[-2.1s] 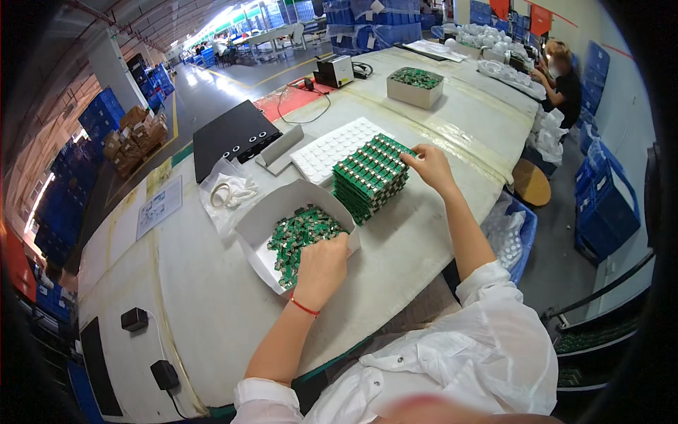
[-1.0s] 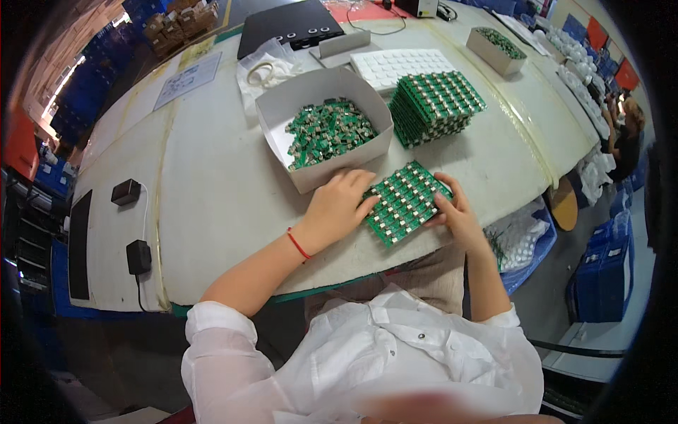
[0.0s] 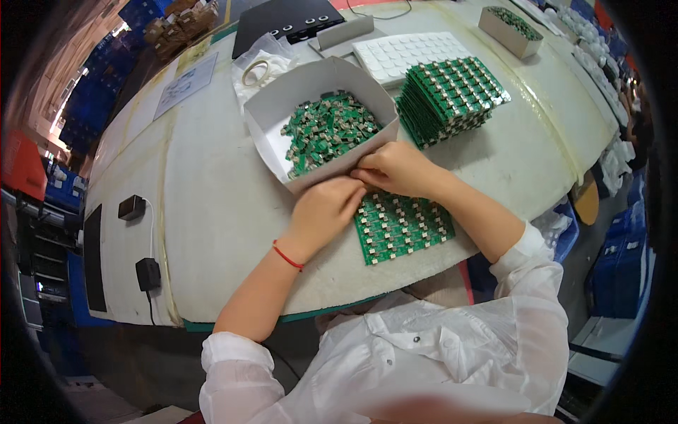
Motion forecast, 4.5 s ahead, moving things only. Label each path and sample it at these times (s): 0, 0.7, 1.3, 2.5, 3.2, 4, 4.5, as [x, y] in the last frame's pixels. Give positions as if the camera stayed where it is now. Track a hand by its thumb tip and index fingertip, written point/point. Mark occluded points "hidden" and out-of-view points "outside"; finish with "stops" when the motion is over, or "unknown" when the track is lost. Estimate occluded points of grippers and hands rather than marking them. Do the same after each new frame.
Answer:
green circuit board panel: [404, 223] [397, 226] [393, 223] [387, 223] [390, 217] [388, 220] [385, 213]
left hand: [363, 198]/[361, 188] [367, 225]/[353, 201] [362, 204]/[358, 198] [357, 193]/[353, 187] [344, 214]/[337, 213] [354, 191]/[346, 184] [352, 215]/[343, 213]
right hand: [360, 176]/[375, 173] [375, 191]/[377, 185] [378, 197]/[379, 191] [366, 158]/[358, 188] [368, 216]/[367, 210] [362, 167]/[353, 187] [369, 221]/[369, 211]

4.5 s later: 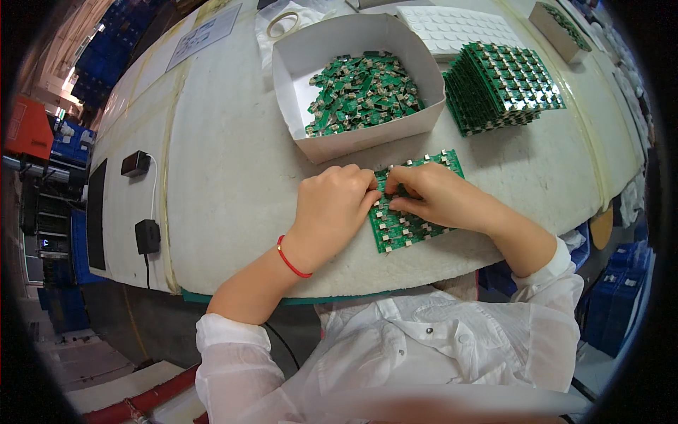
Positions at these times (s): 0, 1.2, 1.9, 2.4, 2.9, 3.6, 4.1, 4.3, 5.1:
left hand: [378, 195]/[368, 191] [383, 199]/[368, 196] [380, 214]/[374, 208] [381, 216]/[371, 210] [381, 202]/[377, 197] [390, 228]/[380, 217] [388, 229]/[376, 223] [389, 225]/[375, 221] [331, 149]/[327, 150]
right hand: [396, 206]/[398, 194] [390, 191]/[405, 195] [404, 216]/[403, 205] [403, 214]/[408, 203] [406, 187]/[408, 187] [408, 228]/[412, 214] [412, 227]/[413, 217] [410, 225]/[411, 215] [403, 141]/[417, 176]

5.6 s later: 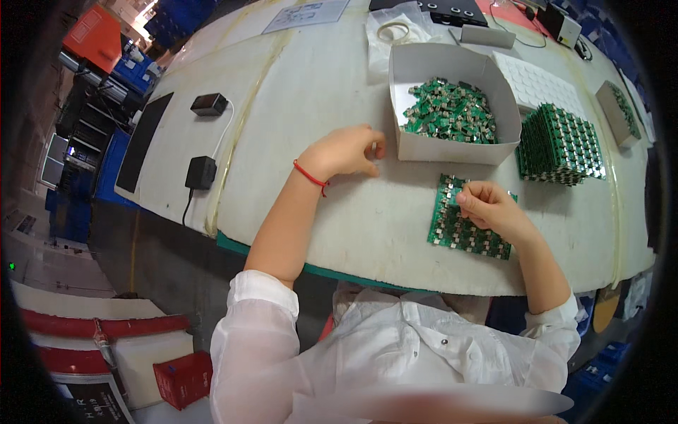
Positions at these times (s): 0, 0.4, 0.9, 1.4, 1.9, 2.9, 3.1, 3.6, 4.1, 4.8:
green circuit board panel: [472, 218] [472, 218] [472, 218] [472, 218] [472, 218] [472, 218] [472, 218] [472, 218] [478, 222] [450, 218]
left hand: [375, 172]/[375, 155] [377, 176]/[375, 170] [379, 212]/[377, 205] [350, 86]/[349, 84] [342, 88]/[337, 88] [487, 238]/[499, 235] [490, 259]/[521, 248] [480, 263]/[485, 259] [470, 218]/[474, 211] [439, 206]/[453, 196]
right hand: [458, 192]/[468, 216] [461, 188]/[471, 211] [459, 188]/[469, 209] [468, 168]/[474, 191] [460, 164]/[460, 182] [499, 202]/[492, 202] [518, 215]/[512, 216] [598, 317]/[598, 305] [611, 303]/[613, 303] [471, 189]/[474, 181]

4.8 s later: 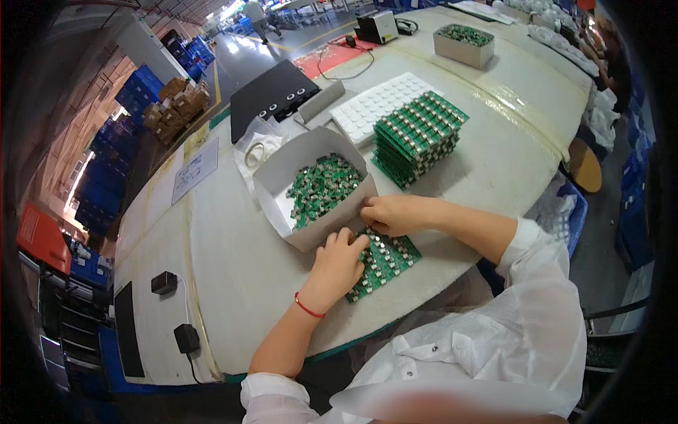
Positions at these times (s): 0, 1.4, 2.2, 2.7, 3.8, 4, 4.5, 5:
left hand: [359, 260]/[363, 246] [365, 231]/[362, 231] [356, 243]/[354, 238] [362, 248]/[357, 250] [371, 251]/[363, 250] [369, 256]/[362, 254] [364, 243]/[362, 241] [351, 240]/[352, 233]
right hand: [376, 229]/[373, 221] [375, 230]/[373, 225] [379, 237]/[371, 233] [378, 235]/[375, 233] [389, 234]/[388, 227] [387, 233]/[386, 225] [380, 213]/[388, 215] [379, 240]/[378, 234]

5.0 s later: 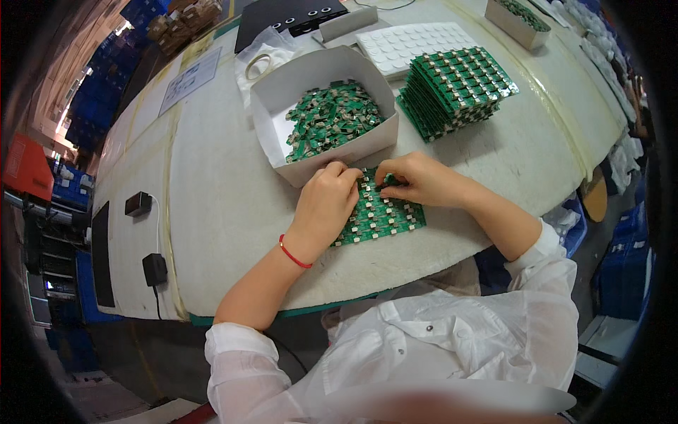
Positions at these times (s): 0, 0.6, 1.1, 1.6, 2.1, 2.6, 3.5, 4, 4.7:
green circuit board panel: [375, 205] [372, 200] [371, 198] [372, 199] [368, 199] [363, 196] stops
left hand: [354, 184]/[357, 177] [362, 206]/[362, 201] [367, 204]/[364, 200] [370, 204]/[368, 200] [368, 203]/[363, 201] [375, 200]/[373, 196] [376, 200]/[374, 194] [393, 203]/[401, 178] [392, 205]/[397, 192]
right hand: [386, 193]/[386, 185] [385, 167]/[390, 166] [387, 202]/[390, 194] [390, 166]/[393, 170] [399, 198]/[401, 188] [391, 170]/[394, 168] [389, 163]/[391, 162] [384, 153]/[383, 182] [579, 207]/[571, 214]

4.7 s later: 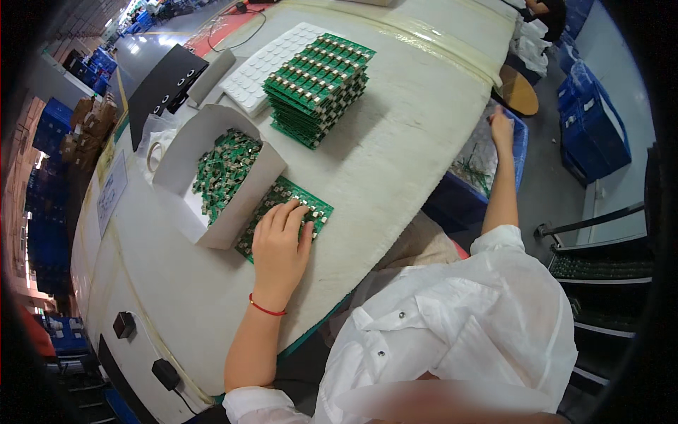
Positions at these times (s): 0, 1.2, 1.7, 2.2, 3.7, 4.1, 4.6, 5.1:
left hand: [311, 221]/[309, 207] [303, 220]/[295, 221] [308, 222]/[300, 224] [312, 228]/[309, 225] [254, 197]/[269, 194] [257, 197]/[269, 194] [285, 211]/[284, 206] [326, 236]/[313, 236]
right hand: [509, 114]/[505, 123] [320, 205]/[311, 203] [325, 210]/[315, 208] [328, 209]/[319, 205] [330, 280]/[327, 274] [395, 164]/[391, 162] [494, 108]/[498, 99] [338, 215]/[326, 207]

